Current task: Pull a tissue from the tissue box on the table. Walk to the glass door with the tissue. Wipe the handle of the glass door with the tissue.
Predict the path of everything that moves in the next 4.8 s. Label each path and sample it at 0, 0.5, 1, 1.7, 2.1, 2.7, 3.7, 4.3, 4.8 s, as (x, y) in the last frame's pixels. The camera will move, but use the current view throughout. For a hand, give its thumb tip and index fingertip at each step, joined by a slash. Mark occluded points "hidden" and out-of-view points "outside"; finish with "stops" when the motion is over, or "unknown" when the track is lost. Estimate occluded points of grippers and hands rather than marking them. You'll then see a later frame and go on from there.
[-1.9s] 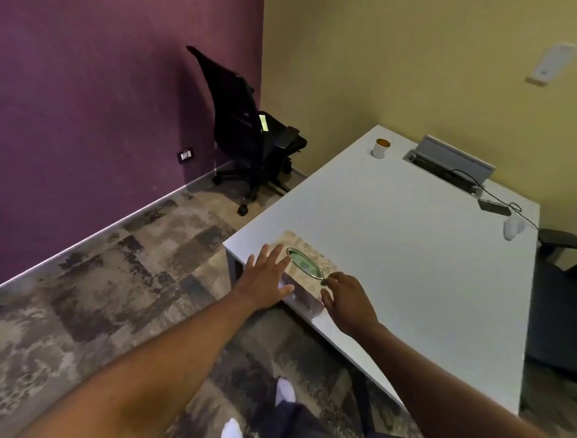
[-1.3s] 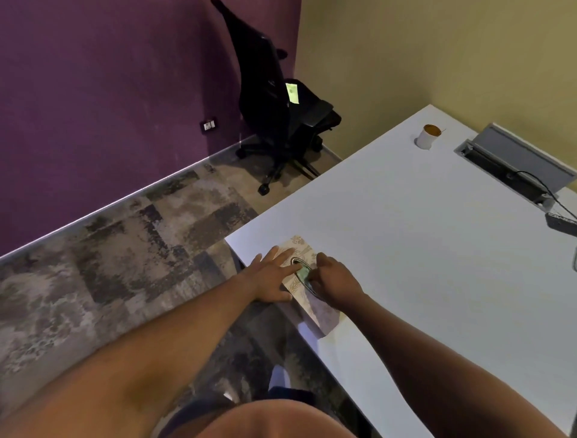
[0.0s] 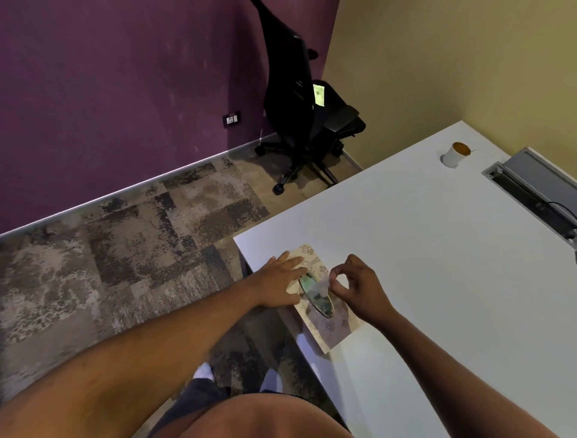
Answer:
white paper tissue: (322, 285) (287, 295) (173, 292) outside outside outside hidden hidden hidden
left hand: (301, 294)/(309, 263) (285, 273)/(291, 275) (140, 271)/(152, 275) outside outside outside unknown
right hand: (332, 279)/(332, 281) (302, 261)/(297, 264) (179, 270)/(181, 259) outside outside outside unknown

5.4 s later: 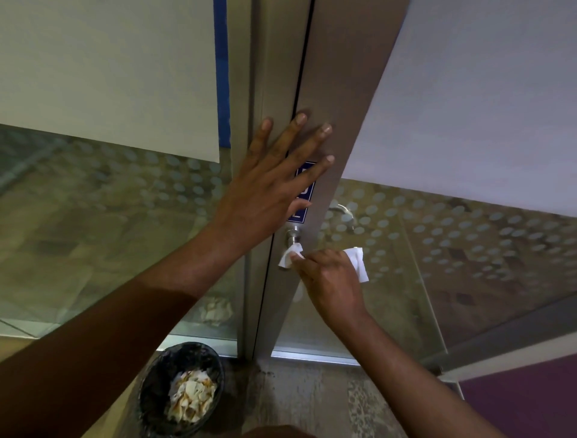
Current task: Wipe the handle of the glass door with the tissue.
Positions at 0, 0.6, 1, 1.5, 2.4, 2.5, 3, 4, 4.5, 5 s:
white paper tissue: (328, 259) (327, 258) (327, 258) (333, 259) (347, 257) (341, 257) (341, 265) (343, 267) (307, 276) (350, 261)
left hand: (300, 200)/(328, 145) (288, 198)/(327, 147) (283, 189)/(327, 146) (286, 197)/(327, 147) (285, 199)/(328, 147) (285, 199)/(327, 147) (285, 196)/(326, 146) stops
right hand: (304, 269)/(298, 263) (296, 267)/(294, 268) (292, 255)/(290, 259) (327, 264)/(322, 265) (318, 263)/(313, 269) (322, 266)/(319, 267) (351, 260)/(346, 254) (360, 258)/(357, 256) (315, 270)/(315, 260) (351, 260)/(350, 248)

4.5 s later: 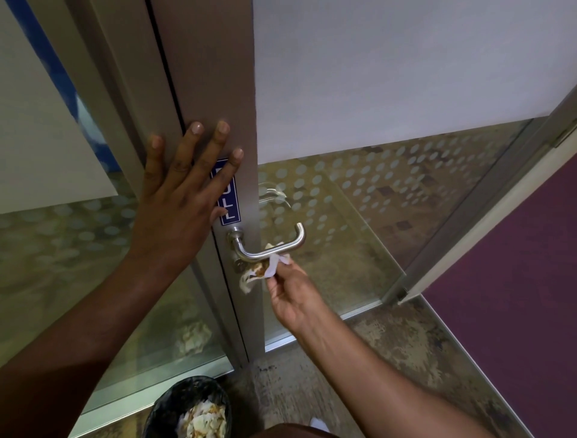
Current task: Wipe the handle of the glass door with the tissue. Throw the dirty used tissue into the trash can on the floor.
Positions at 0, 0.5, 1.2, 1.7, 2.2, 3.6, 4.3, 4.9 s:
white paper tissue: (265, 269) (299, 238) (234, 264) (245, 295) (222, 336) (191, 394) outside outside
left hand: (213, 200)/(231, 139) (212, 200)/(230, 138) (212, 200)/(233, 141) (201, 255)/(205, 238) (191, 346)/(207, 330) (165, 405)/(172, 373) outside/(36, 429) outside
right hand: (270, 261)/(267, 251) (299, 237)/(295, 225) (241, 264)/(240, 248) (250, 294)/(243, 276) (228, 329)/(215, 318) (192, 384)/(187, 365) (89, 421)/(62, 430) outside/(70, 433)

